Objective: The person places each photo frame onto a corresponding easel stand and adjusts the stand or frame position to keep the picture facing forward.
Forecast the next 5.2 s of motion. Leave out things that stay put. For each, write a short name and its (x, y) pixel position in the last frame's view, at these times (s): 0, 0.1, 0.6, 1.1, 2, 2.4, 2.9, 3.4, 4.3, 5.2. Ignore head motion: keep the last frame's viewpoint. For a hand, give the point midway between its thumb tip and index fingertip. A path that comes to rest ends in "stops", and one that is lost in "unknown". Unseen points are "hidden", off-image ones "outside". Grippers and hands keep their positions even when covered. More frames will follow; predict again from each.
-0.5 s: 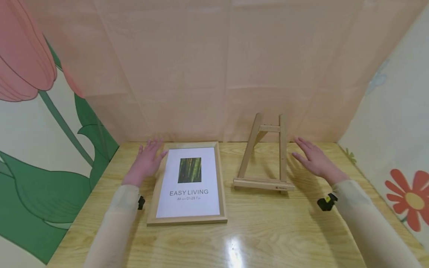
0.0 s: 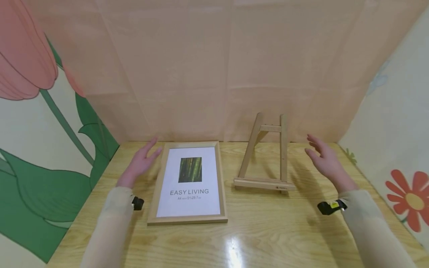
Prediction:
left hand: (166, 142) (166, 144) (162, 146) (162, 151) (157, 160) (157, 165) (157, 168) (158, 171) (161, 176) (161, 175)
right hand: (315, 140) (318, 139) (331, 131) (325, 135) (272, 157) (255, 169) (246, 177) (241, 182) (239, 185) (236, 188)

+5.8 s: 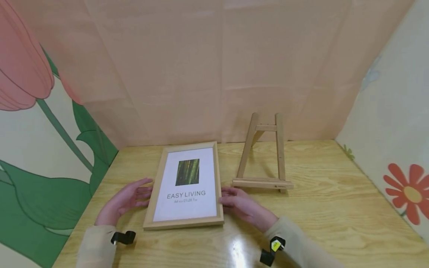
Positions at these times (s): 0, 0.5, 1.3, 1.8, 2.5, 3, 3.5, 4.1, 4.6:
wooden photo frame with EASY LIVING print: (186, 183) (185, 182) (184, 184) (183, 182) (186, 175) (190, 166) (195, 164) (203, 157) (217, 145)
left hand: (158, 180) (157, 180) (160, 191) (158, 191) (157, 183) (157, 178) (160, 176) (166, 171) (180, 161)
right hand: (227, 194) (226, 193) (227, 192) (227, 192) (233, 188) (241, 182) (247, 179) (258, 174) (274, 166)

